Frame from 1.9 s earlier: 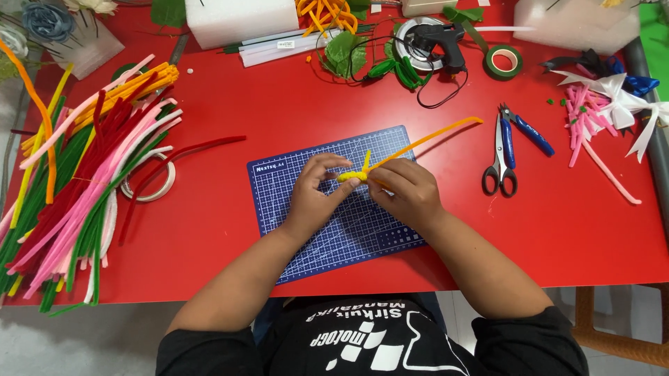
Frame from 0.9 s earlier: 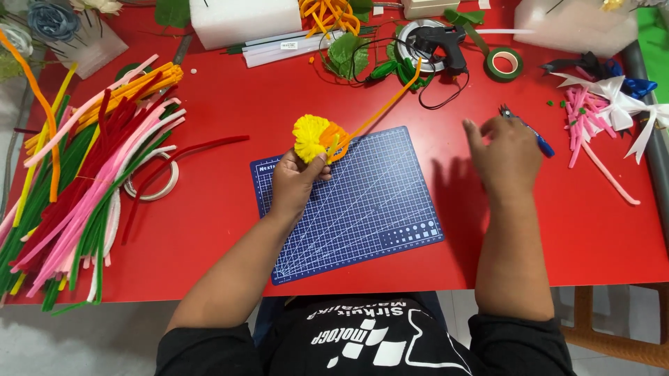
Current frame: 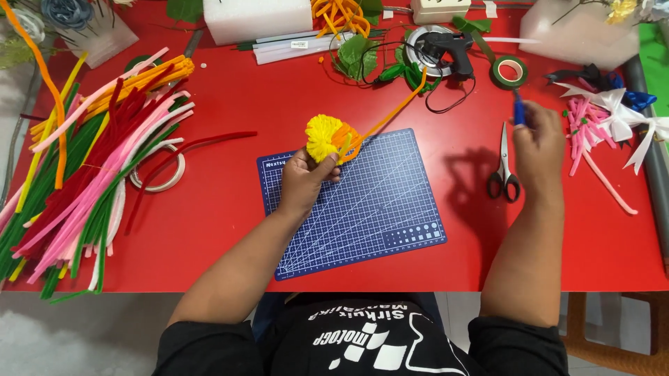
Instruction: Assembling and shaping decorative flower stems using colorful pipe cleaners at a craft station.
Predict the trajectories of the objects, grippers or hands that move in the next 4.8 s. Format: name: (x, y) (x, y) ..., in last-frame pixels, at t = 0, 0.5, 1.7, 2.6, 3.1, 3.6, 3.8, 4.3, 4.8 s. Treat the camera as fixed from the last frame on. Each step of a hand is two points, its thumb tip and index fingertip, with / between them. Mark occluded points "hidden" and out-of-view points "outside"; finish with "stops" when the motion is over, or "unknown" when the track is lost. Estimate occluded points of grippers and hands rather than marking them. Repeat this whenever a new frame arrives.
yellow and orange pipe cleaner petal: (331, 140) (337, 142) (343, 146) (346, 148) (347, 148) (340, 141) (347, 144) (360, 155) (363, 165)
blue-handled wire cutters: (520, 113) (381, 169) (381, 173) (382, 174) (382, 175) (511, 123) (540, 141) (541, 146) (542, 154)
short yellow pipe cleaner offcut: hidden hidden hidden hidden (372, 161) (511, 111) (558, 128) stops
left hand: (336, 157)/(331, 143) (344, 159)/(336, 155) (351, 165)/(341, 159) (350, 168)/(341, 162) (354, 166)/(343, 164) (335, 155)/(338, 148) (336, 157)/(340, 152) (338, 163)/(345, 147) (347, 164)/(355, 161)
right hand: (523, 129)/(519, 104) (387, 183)/(384, 144) (376, 181)/(384, 156) (374, 181)/(387, 161) (372, 181)/(385, 161) (500, 126)/(526, 123) (528, 141)/(565, 145) (540, 117)/(566, 102) (415, 147)/(417, 135)

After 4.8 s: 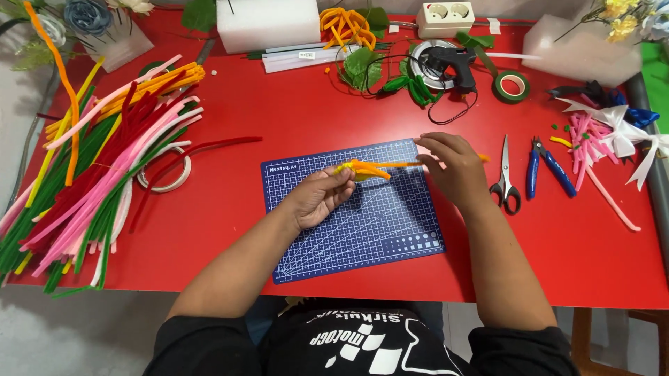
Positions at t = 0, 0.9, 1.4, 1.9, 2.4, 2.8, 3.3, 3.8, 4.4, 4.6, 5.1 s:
yellow and orange pipe cleaner petal: (363, 170) (355, 179) (352, 180) (351, 175) (368, 206) (365, 199) (364, 232) (367, 228) (335, 169) (340, 177) (354, 195)
left hand: (348, 169)/(356, 166) (341, 162)/(346, 157) (336, 165)/(345, 167) (332, 161)/(340, 166) (362, 187)/(363, 192) (357, 182)/(362, 185) (375, 218)/(382, 212) (375, 218)/(384, 207) (331, 154)/(330, 143) (335, 158)/(333, 149) (359, 173)/(355, 165)
right hand: (415, 154)/(417, 142) (382, 191)/(376, 186) (379, 191)/(372, 184) (446, 150)/(448, 151) (494, 125)/(506, 119) (456, 140)/(448, 131) (482, 133)/(480, 134) (513, 161)/(515, 161) (438, 250)/(423, 256) (400, 230)/(405, 231) (369, 194)/(373, 188)

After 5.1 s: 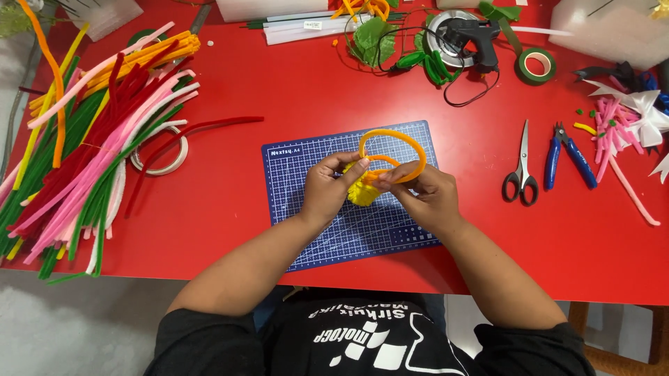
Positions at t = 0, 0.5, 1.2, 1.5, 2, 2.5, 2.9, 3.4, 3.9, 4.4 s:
yellow and orange pipe cleaner petal: (366, 185) (367, 186) (377, 190) (381, 202) (382, 215) (380, 218) (375, 200) (374, 195) stops
left hand: (372, 161)/(367, 151) (375, 164)/(370, 154) (374, 170)/(369, 153) (384, 183)/(380, 164) (385, 196)/(389, 182) (385, 199)/(392, 190) (377, 183)/(378, 172) (377, 177)/(376, 168) (380, 175)/(379, 165) (375, 170)/(373, 161)
right hand: (382, 184)/(387, 178) (382, 185)/(381, 184) (419, 152)/(414, 140) (380, 195)/(374, 187) (413, 148)/(420, 143) (458, 128)/(459, 125) (379, 186)/(378, 176) (378, 179)/(380, 172) stops

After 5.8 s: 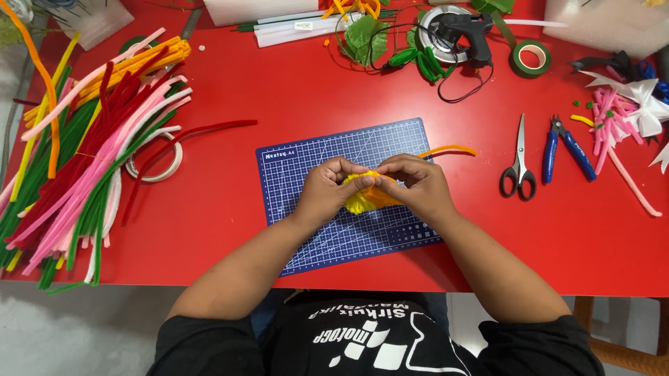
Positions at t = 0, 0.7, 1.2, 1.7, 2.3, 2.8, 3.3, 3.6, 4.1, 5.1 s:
yellow and orange pipe cleaner petal: (370, 194) (370, 193) (374, 183) (371, 191) (371, 199) (374, 193) (357, 182) (347, 170) (362, 181) (366, 186)
left hand: (374, 179)/(367, 172) (373, 176)/(370, 170) (375, 179)/(372, 156) (372, 180)/(372, 168) (372, 187)/(371, 178) (374, 184)/(373, 175) (363, 173)/(359, 166) (350, 158)/(345, 151) (363, 166)/(359, 161) (367, 171)/(364, 165)
right hand: (376, 182)/(375, 173) (374, 183)/(377, 174) (381, 168)/(383, 160) (378, 171)/(381, 167) (401, 169)/(395, 163) (401, 152)/(404, 151) (412, 137)/(415, 135) (482, 127)/(472, 102) (404, 157)/(398, 131) (381, 180)/(385, 149)

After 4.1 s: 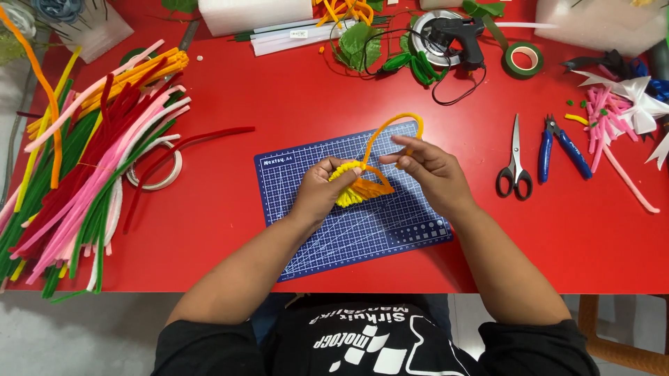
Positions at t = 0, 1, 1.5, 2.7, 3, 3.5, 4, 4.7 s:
yellow and orange pipe cleaner petal: (359, 185) (363, 189) (362, 204) (367, 203) (367, 204) (367, 203) (371, 205) (362, 199)
left hand: (359, 170)/(356, 165) (363, 175)/(360, 169) (362, 188)/(360, 181) (365, 196)/(364, 185) (366, 195)/(369, 184) (369, 190)/(371, 181) (373, 198)/(372, 183) (368, 186)/(367, 176)
right hand: (400, 161)/(393, 135) (378, 183)/(381, 153) (405, 146)/(403, 147) (372, 202)/(378, 192) (370, 198)/(376, 188) (379, 179)/(380, 180) (386, 178)/(378, 184) (438, 143)/(435, 131)

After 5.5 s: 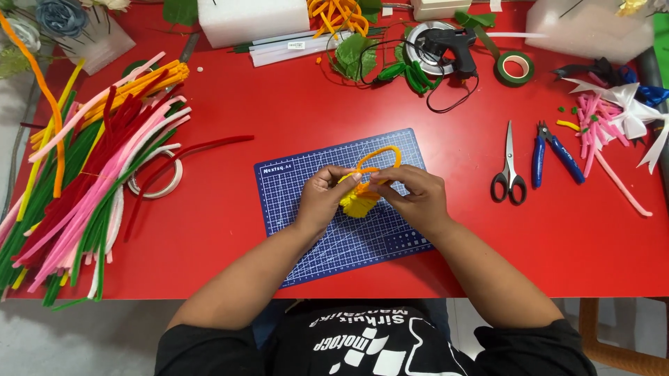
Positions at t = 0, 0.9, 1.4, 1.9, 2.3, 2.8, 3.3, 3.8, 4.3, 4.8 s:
yellow and orange pipe cleaner petal: (361, 195) (363, 190) (371, 197) (376, 207) (364, 197) (365, 197) (373, 204) (375, 206) (368, 202) (362, 201)
left hand: (360, 177)/(356, 170) (352, 172)/(350, 166) (361, 180)/(360, 172) (368, 187)/(369, 180) (362, 180)/(362, 171) (365, 183)/(364, 174) (365, 184)/(366, 176) (369, 189)/(372, 183) (367, 184)/(367, 176) (365, 183)/(366, 176)
right hand: (373, 184)/(372, 175) (408, 181)/(407, 162) (369, 193)/(367, 181) (404, 151)/(414, 148) (375, 189)/(373, 173) (368, 185)/(369, 178) (439, 141)/(380, 153) (390, 164)/(382, 164) (375, 190)/(378, 178) (371, 191)/(373, 182)

